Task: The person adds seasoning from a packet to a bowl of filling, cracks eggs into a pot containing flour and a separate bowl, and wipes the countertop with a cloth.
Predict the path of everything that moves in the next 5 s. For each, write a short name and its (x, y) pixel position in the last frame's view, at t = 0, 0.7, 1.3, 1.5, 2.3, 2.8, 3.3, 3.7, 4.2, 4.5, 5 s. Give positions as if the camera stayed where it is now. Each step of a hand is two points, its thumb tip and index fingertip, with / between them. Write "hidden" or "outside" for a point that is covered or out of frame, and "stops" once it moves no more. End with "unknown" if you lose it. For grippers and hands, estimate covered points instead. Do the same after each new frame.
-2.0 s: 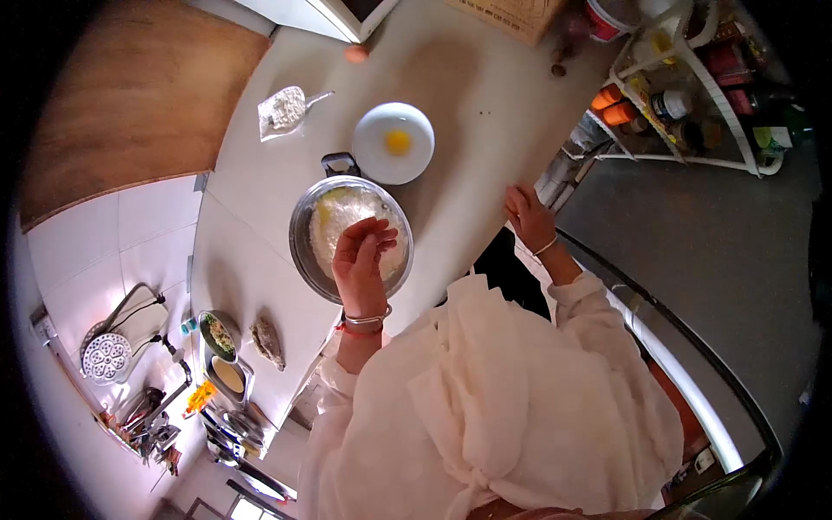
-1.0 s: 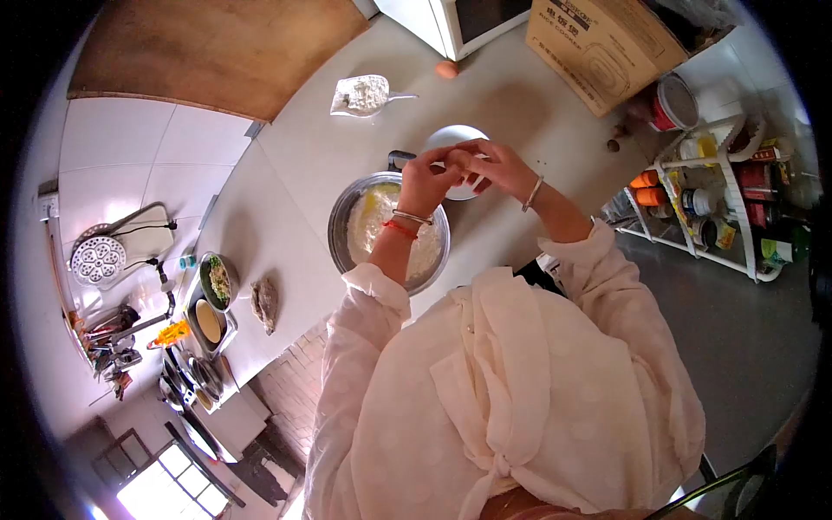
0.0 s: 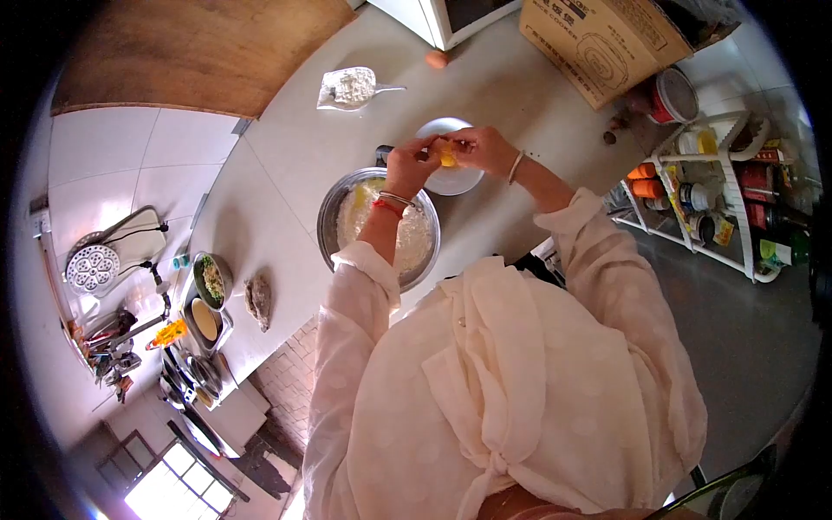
brown egg: (442, 147) (444, 140) (455, 149) (457, 129) (492, 194) (525, 208) (535, 214) stops
brown egg: (437, 58) (437, 58) (437, 58) (437, 58) (437, 52) (491, 69) (588, 212) (545, 245) (551, 241) (511, 184) (442, 145)
left hand: (439, 154)/(436, 138) (433, 151)/(435, 137) (435, 160)/(434, 142) (428, 158)/(423, 142) (491, 198)/(491, 182) (529, 210)/(525, 197) (486, 266)/(492, 253) (477, 283)/(483, 274) (486, 274)/(492, 267) (475, 201)/(476, 184) (437, 158)/(434, 135)
right hand: (453, 154)/(445, 140) (458, 147)/(449, 132) (474, 151)/(464, 131) (466, 142)/(459, 115) (439, 58)/(431, 50) (501, 57)/(479, 52) (580, 212)/(588, 205) (536, 254)/(549, 240) (542, 250)/(554, 234) (521, 188)/(505, 175) (440, 140)/(426, 148)

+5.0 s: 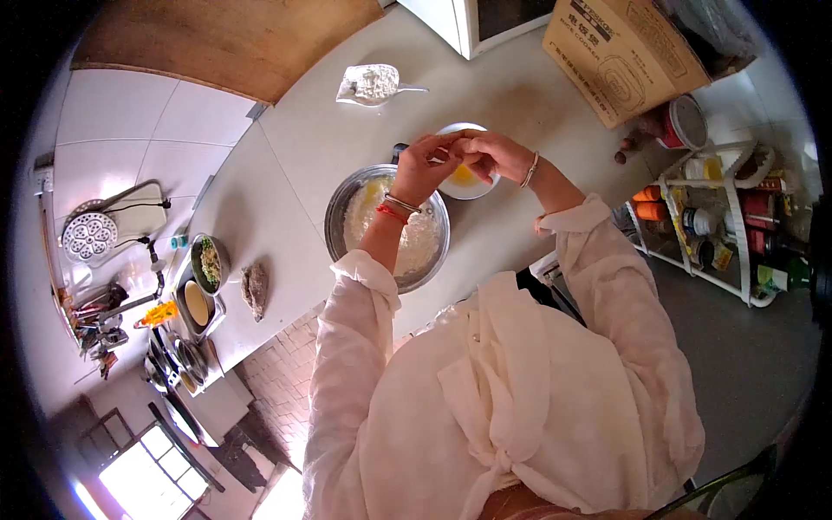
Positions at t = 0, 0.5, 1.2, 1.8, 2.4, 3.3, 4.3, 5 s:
brown egg: (539, 226) (539, 226) (539, 226) (539, 226) (539, 226) (539, 226) (539, 226) (561, 220)
brown egg: (462, 148) (464, 138) (467, 134) (463, 124) (465, 133) (478, 137) (492, 138) (602, 236)
left hand: (456, 160)/(456, 138) (458, 153)/(460, 134) (462, 154)/(466, 130) (452, 146)/(459, 124) (449, 149)/(461, 129) (457, 148)/(471, 127) (471, 149)/(476, 126) (567, 236)/(580, 211)
right hand: (463, 142)/(447, 149) (462, 148)/(453, 150) (470, 151)/(457, 146) (468, 142)/(452, 127) (473, 150)/(451, 119) (484, 150)/(465, 112) (487, 153)/(478, 134) (595, 228)/(585, 214)

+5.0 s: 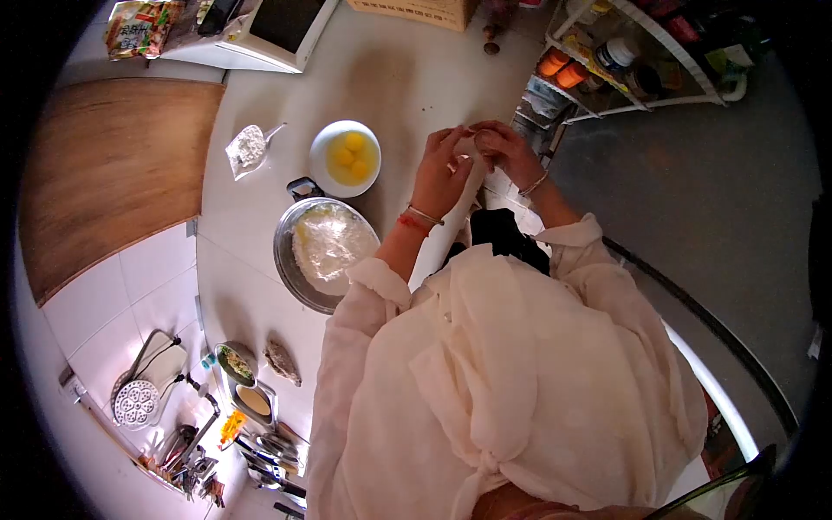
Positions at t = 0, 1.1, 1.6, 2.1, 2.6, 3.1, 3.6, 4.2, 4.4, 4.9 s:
brown egg: (468, 146) (421, 337) (458, 441) (507, 483) hidden hidden hidden hidden hidden hidden
brown egg: (484, 140) (416, 368) (464, 463) (504, 496) hidden hidden hidden hidden hidden hidden
left hand: (467, 161)/(461, 129) (428, 368)/(409, 359) (461, 457)/(458, 460) (504, 499)/(505, 494) (503, 477)/(503, 474) (454, 486)/(454, 480) (396, 456)/(396, 450) (315, 415)/(311, 406) (292, 392)/(292, 380) (289, 380)/(284, 369)
right hand: (487, 134)/(472, 128) (419, 376)/(400, 360) (464, 477)/(454, 469) (418, 477)/(419, 472) (426, 469)/(427, 465) (439, 458)/(441, 450) (391, 426)/(389, 408) (281, 364)/(268, 357) (288, 361)/(292, 361) (291, 377)/(292, 371)

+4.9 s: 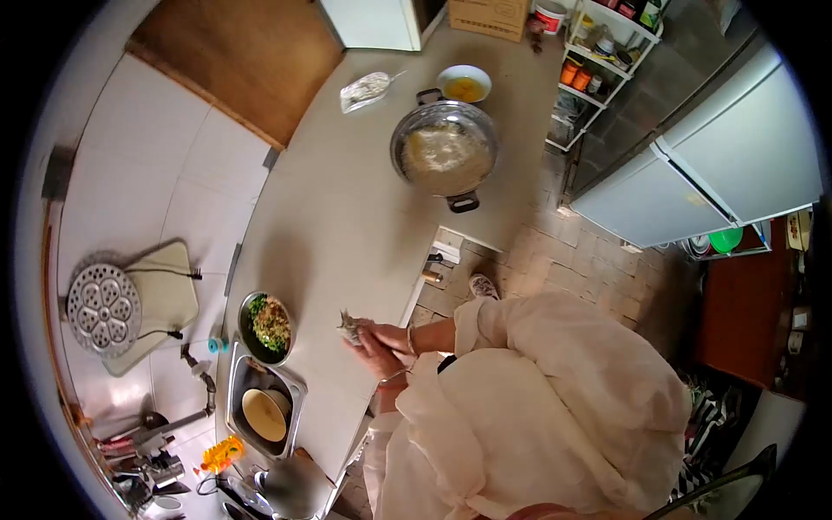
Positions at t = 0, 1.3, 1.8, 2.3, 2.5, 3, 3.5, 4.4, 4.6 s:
grey crumpled cloth: (350, 328) (379, 294) (324, 286) (316, 288) stops
left hand: (360, 330)/(350, 322) (375, 304)/(365, 298) (333, 383)/(302, 383) (392, 483)/(391, 486) (392, 500)/(391, 504) outside outside outside outside
right hand: (362, 331)/(359, 331) (385, 296)/(380, 298) (315, 275)/(319, 271) (248, 369)/(235, 364) (244, 446)/(237, 445) outside outside outside outside

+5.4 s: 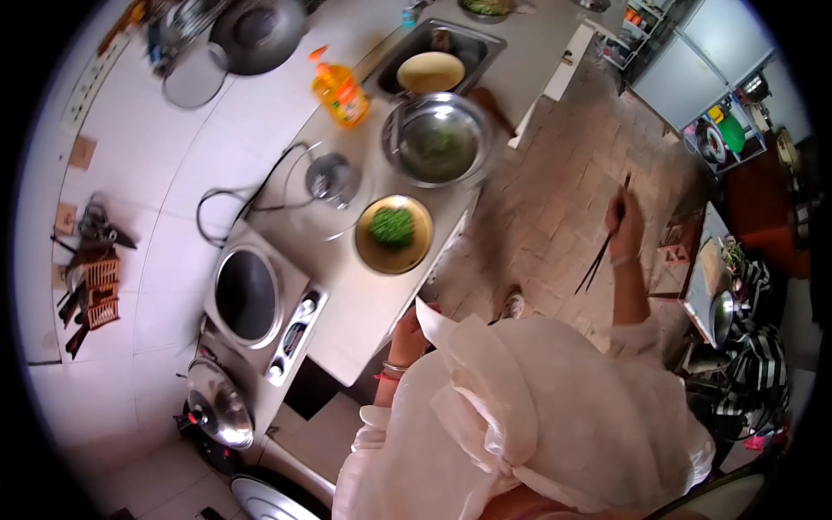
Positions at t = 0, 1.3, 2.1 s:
pair of dark chopsticks: (607, 238) (588, 94) (492, 85)
left hand: (434, 321)/(436, 308) (532, 91)/(522, 87) (314, 180)/(309, 185)
right hand: (626, 189)/(619, 204) (584, 98)/(587, 104) (480, 92)/(475, 97)

